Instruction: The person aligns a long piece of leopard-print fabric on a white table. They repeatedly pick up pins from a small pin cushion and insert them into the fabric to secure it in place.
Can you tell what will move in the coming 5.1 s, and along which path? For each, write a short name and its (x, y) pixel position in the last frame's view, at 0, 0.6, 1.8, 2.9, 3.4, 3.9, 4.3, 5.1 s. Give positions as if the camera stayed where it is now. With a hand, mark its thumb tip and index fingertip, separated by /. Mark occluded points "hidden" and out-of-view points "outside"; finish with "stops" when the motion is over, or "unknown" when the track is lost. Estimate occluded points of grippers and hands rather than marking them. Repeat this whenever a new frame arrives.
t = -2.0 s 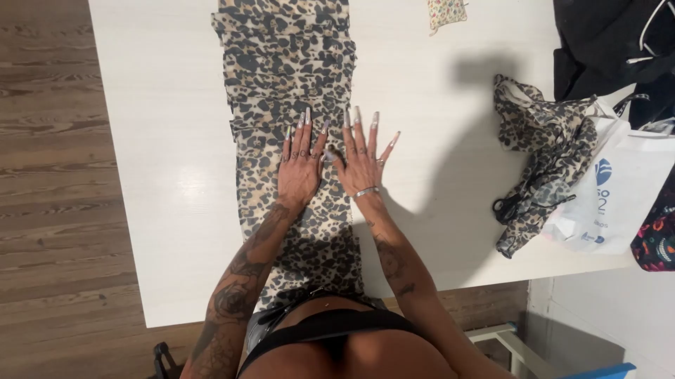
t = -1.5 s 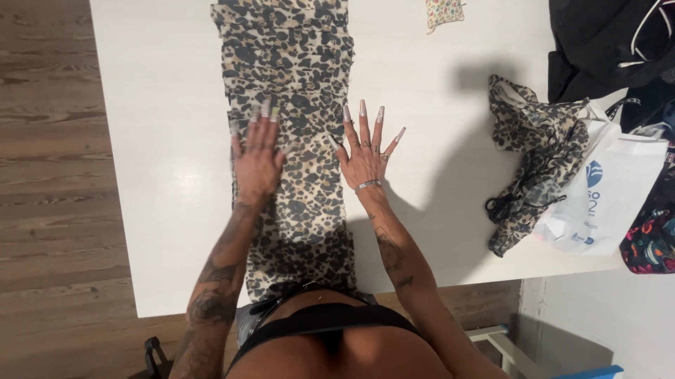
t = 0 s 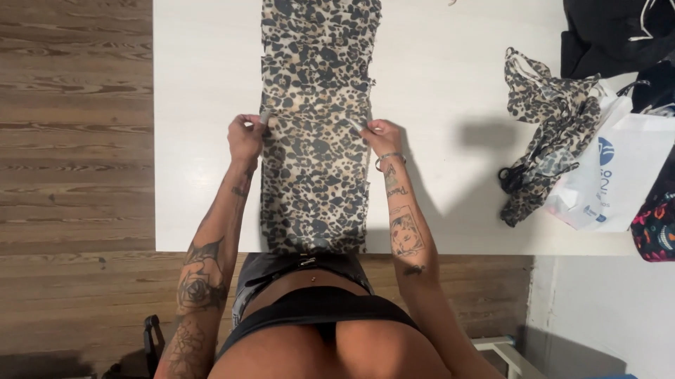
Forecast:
long leopard-print fabric: (316, 118) (316, 111) (320, 102) (315, 115) (315, 112) (317, 107) stops
left hand: (261, 121)/(259, 119) (265, 131)/(254, 107) (275, 88)/(273, 80) (262, 137)/(243, 134) (264, 120)/(257, 116) (268, 116)/(256, 103) (270, 132)/(267, 107) (272, 131)/(274, 106)
right hand: (362, 129)/(367, 124) (362, 133)/(367, 120) (372, 99)/(370, 93) (369, 145)/(385, 135) (359, 134)/(364, 128) (360, 133)/(372, 108) (358, 141)/(363, 123) (365, 130)/(368, 115)

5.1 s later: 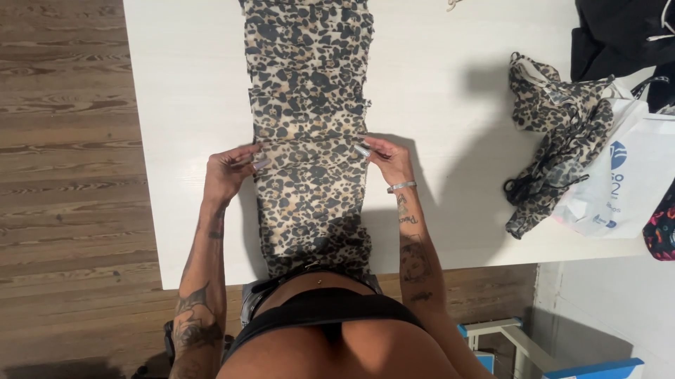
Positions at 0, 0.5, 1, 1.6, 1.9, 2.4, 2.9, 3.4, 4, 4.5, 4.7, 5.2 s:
left hand: (265, 167)/(264, 142) (260, 157)/(255, 144) (264, 149)/(259, 141) (256, 121)/(253, 121) (255, 120)/(253, 121) (255, 115)/(248, 117) (345, 148)/(349, 122) (346, 152)/(346, 124) (342, 145)/(349, 123) (346, 143)/(354, 121) (352, 145)/(355, 121) (350, 147)/(356, 123)
right hand: (362, 154)/(365, 137) (363, 149)/(364, 136) (371, 139)/(371, 133) (368, 117)/(373, 118) (365, 113)/(375, 115) (363, 112)/(373, 113) (370, 118)/(382, 112) (356, 147)/(360, 124) (352, 138)/(358, 111) (356, 135)/(372, 107) (360, 134)/(371, 108) (476, 34)/(480, 31)

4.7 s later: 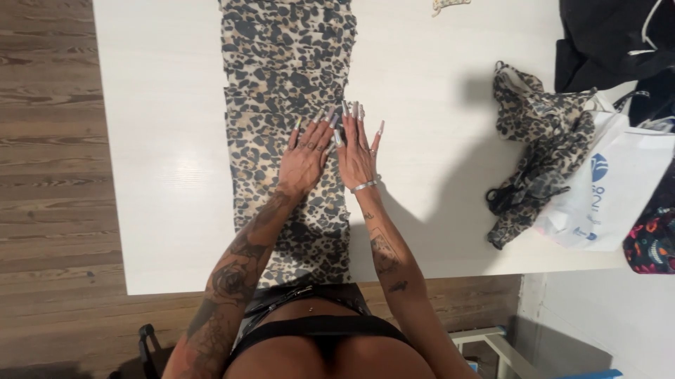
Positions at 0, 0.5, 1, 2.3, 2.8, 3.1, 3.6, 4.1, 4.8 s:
small floral pin cushion: (451, 3) (451, 3) outside outside stops
left hand: (329, 150)/(333, 126) (327, 152)/(333, 127) (328, 150)/(334, 127) (328, 149)/(333, 128) (326, 152)/(330, 128) (327, 152)/(330, 128) (324, 149)/(327, 124) (327, 150)/(331, 128) (292, 154)/(286, 125)
right hand: (338, 139)/(349, 113) (457, 42)/(461, 38) outside (352, 124)/(353, 129) (349, 122)/(350, 128) (344, 122)/(345, 129) (347, 122)/(349, 132) (344, 123)/(347, 129) (335, 145)/(344, 107)

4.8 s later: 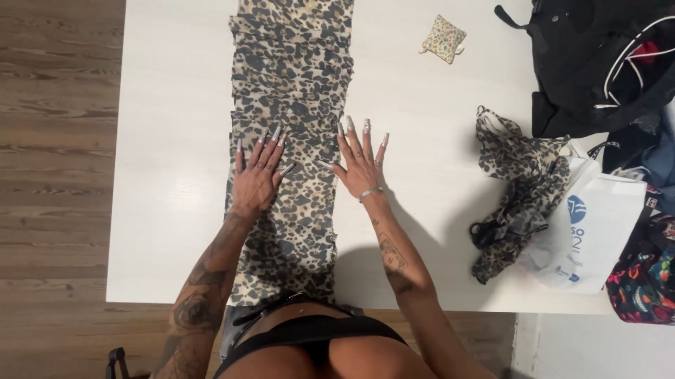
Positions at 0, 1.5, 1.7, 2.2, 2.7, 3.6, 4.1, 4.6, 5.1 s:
long leopard-print fabric: (285, 145) (285, 145) (285, 145) (287, 154) (288, 158) (291, 164) stops
left hand: (286, 170)/(283, 142) (195, 223)/(180, 219) (221, 219)/(205, 214) (234, 185)/(234, 181) (235, 178)/(231, 171) (237, 176)/(232, 173) (239, 160)/(235, 155) (237, 155)/(234, 151) (235, 165)/(234, 166)
right hand: (327, 164)/(338, 130) (346, 232)/(362, 222) (330, 224)/(344, 215) (327, 187)/(336, 182) (338, 186)/(346, 180) (338, 181)/(342, 178) (338, 166)/(344, 162) (340, 164)/(344, 159) (340, 169)/(346, 165)

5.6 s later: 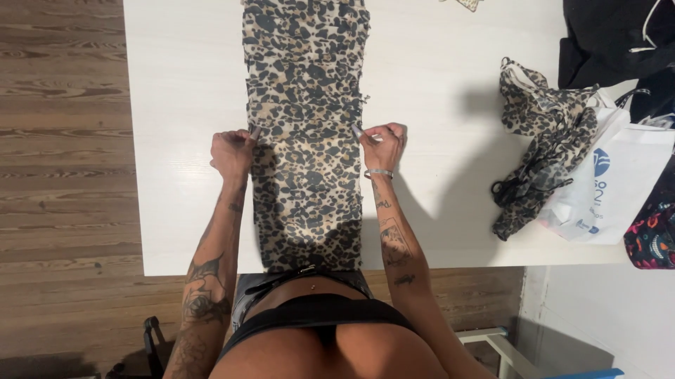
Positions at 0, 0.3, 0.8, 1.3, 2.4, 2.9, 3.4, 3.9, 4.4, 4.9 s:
long leopard-print fabric: (306, 128) (306, 128) (304, 129) (303, 114) stops
small floral pin cushion: (466, 3) (466, 3) (466, 3) (466, 3) (466, 3) outside outside outside outside (423, 68)
left hand: (255, 140)/(254, 143) (305, 143)/(309, 134) (349, 163)/(348, 134) (343, 156)/(351, 132) (349, 153)/(351, 128) stops
right hand: (362, 135)/(368, 134) (361, 136)/(373, 132) (365, 128)/(379, 123) (359, 148)/(362, 117) outside outside outside outside outside (433, 75)/(436, 70)

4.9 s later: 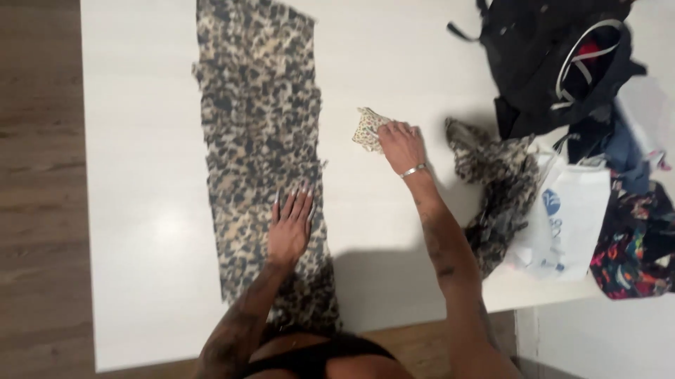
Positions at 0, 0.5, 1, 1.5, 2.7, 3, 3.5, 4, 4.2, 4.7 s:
small floral pin cushion: (371, 130) (367, 160) stops
left hand: (310, 218)/(312, 194) (309, 213)/(310, 191) (309, 213)/(310, 191) (308, 213)/(309, 192) (309, 210)/(304, 188) (311, 210)/(309, 190) (274, 216)/(271, 191) (276, 215)/(272, 190) (274, 215)/(268, 190) (301, 208)/(305, 185)
right hand: (381, 135)/(384, 131) (333, 191)/(330, 195) (324, 180)/(331, 180) (321, 181)/(329, 181) (319, 178)/(321, 186) (311, 178)/(318, 188) (312, 211)/(319, 182) (303, 209)/(314, 180) (311, 205)/(316, 176) (320, 185)/(327, 180)

